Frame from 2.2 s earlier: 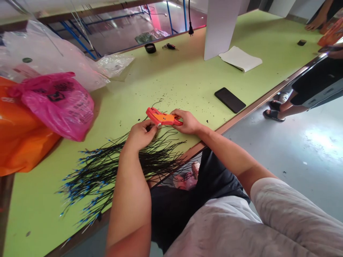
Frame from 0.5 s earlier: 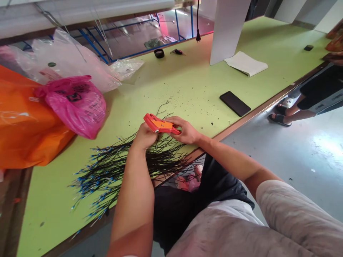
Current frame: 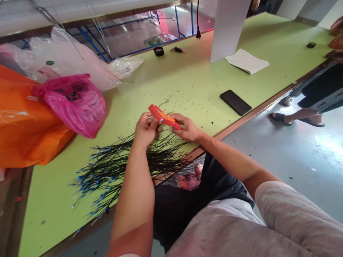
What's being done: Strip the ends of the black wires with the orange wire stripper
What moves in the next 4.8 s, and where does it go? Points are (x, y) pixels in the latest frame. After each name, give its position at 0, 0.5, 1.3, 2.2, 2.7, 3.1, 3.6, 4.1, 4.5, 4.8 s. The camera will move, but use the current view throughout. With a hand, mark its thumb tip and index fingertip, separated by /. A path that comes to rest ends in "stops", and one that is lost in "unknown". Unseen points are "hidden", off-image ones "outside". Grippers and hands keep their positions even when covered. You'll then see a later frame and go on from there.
orange wire stripper: (165, 118) (161, 131) (159, 120) stops
thin black wire: (159, 129) (161, 119) (155, 133) stops
left hand: (162, 118)/(158, 118) (164, 120)/(162, 120) (160, 117)/(154, 119) (164, 122)/(156, 122) (164, 122)/(156, 124) (165, 121)/(158, 121) (163, 122)/(155, 123) stops
right hand: (168, 129)/(164, 120) (170, 132)/(164, 121) (169, 125)/(165, 112) (166, 122)/(169, 111) (166, 121)/(174, 118) (166, 122)/(169, 111) (167, 122)/(170, 112) (167, 123)/(171, 115) (167, 123)/(171, 115) (168, 122)/(168, 111)

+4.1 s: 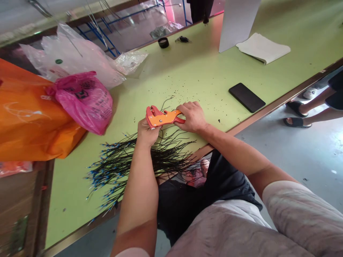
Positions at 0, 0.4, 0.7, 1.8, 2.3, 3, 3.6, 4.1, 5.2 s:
orange wire stripper: (163, 119) (163, 120) (163, 119) (163, 117) (163, 119) (163, 119) (184, 90) (172, 100) (166, 118)
thin black wire: (161, 132) (161, 133) (161, 132) (161, 131) (161, 132) (162, 132) (163, 121) (165, 121) (162, 131)
left hand: (167, 121)/(160, 122) (168, 120)/(159, 119) (168, 120)/(159, 120) (169, 120)/(161, 120) (168, 121)/(160, 120) (168, 120)/(160, 120) (164, 116)/(163, 118) (169, 119)/(166, 116) (163, 113)/(157, 116)
right hand: (172, 120)/(176, 113) (171, 121)/(175, 112) (173, 119)/(173, 108) (171, 120)/(179, 118) (172, 120)/(173, 108) (172, 121)/(173, 110) (177, 102)/(184, 107) (176, 114)/(175, 107) (175, 124)/(171, 115)

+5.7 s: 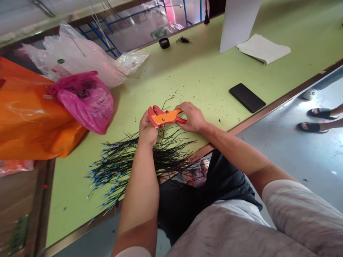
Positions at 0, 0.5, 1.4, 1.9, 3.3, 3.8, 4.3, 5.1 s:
left hand: (163, 116)/(159, 116) (163, 119)/(163, 118) (169, 122)/(161, 119) (166, 118)/(160, 120) (170, 119)/(162, 119) (167, 118)/(162, 118) (168, 118)/(161, 121) (170, 119)/(162, 120)

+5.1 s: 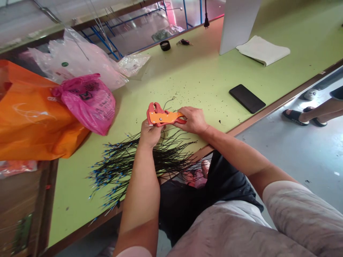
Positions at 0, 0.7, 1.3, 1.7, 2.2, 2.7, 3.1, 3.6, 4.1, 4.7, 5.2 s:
orange wire stripper: (165, 117) (165, 119) (164, 116) (172, 105) (165, 118) (165, 118) (166, 117) (166, 115) (199, 82) (192, 86) (190, 87)
thin black wire: (163, 131) (163, 132) (164, 131) (164, 122) (164, 131) (164, 131) (164, 132) (164, 131) (167, 127) (160, 126) (158, 126)
left hand: (170, 120)/(163, 121) (170, 120)/(162, 122) (169, 120)/(164, 125) (165, 116)/(164, 121) (167, 121)/(163, 122) (166, 120)/(166, 121) (166, 120)/(166, 120) (167, 119)/(168, 122) (168, 119)/(173, 123) (157, 123)/(158, 120) (154, 122)/(155, 121)
right hand: (169, 121)/(178, 116) (170, 123)/(174, 112) (169, 121)/(179, 118) (172, 115)/(179, 106) (171, 123)/(173, 112) (171, 124)/(173, 112) (170, 123)/(174, 113) (169, 122)/(181, 121) (190, 90)/(197, 101) (185, 94)/(193, 103) (183, 96)/(192, 104)

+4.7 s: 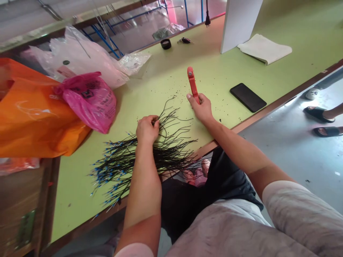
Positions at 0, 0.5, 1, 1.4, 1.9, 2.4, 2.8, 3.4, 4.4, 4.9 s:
orange wire stripper: (193, 85) (191, 86) (188, 88) (184, 92) (186, 91) (184, 91) (191, 85) (194, 82) (167, 119) (164, 123)
thin black wire: (160, 124) (158, 124) (161, 123) (162, 121) (137, 136) (129, 142) (158, 110) (163, 94) (165, 133) (164, 136)
left hand: (157, 121)/(159, 119) (154, 121)/(155, 120) (158, 120)/(161, 119) (158, 119)/(160, 120) (134, 136)/(137, 134) (125, 146)/(129, 141) (157, 107)/(158, 106) (165, 92)/(162, 93) (165, 118)/(161, 113) (167, 120)/(163, 116)
right hand: (186, 93)/(193, 102) (184, 95)/(192, 102) (182, 97)/(190, 103) (179, 101)/(188, 103) (180, 100)/(190, 103) (181, 100)/(189, 102) (185, 94)/(190, 98) (188, 92)/(190, 98) (173, 124)/(171, 108) (172, 124)/(170, 109)

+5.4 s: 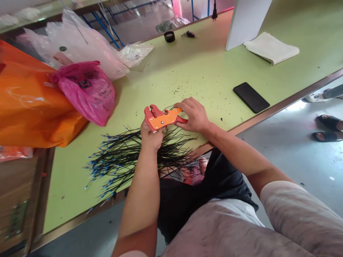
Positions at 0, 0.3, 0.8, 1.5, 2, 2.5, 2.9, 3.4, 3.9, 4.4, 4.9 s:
orange wire stripper: (164, 119) (163, 116) (163, 117) (163, 118) (162, 121) (163, 119) (163, 119) (162, 121) (162, 119) (163, 119) (177, 95)
thin black wire: (164, 131) (164, 130) (164, 130) (164, 131) (164, 133) (164, 132) (164, 132) (164, 132) (164, 132) (164, 131) (162, 118)
left hand: (167, 118)/(163, 114) (169, 119)/(160, 119) (168, 118)/(158, 118) (168, 118)/(159, 119) (166, 117)/(160, 117) (168, 118)/(159, 119) (167, 118)/(158, 118) (166, 118)/(159, 116) (167, 118)/(158, 119) (167, 119)/(159, 119) (161, 112)/(160, 114)
right hand: (171, 121)/(172, 109) (172, 118)/(178, 115) (171, 119)/(172, 106) (170, 121)/(174, 111) (170, 122)/(172, 109) (169, 122)/(172, 109) (170, 121)/(174, 112) (171, 120)/(173, 109) (171, 120)/(173, 109) (171, 121)/(174, 113) (173, 110)/(179, 104)

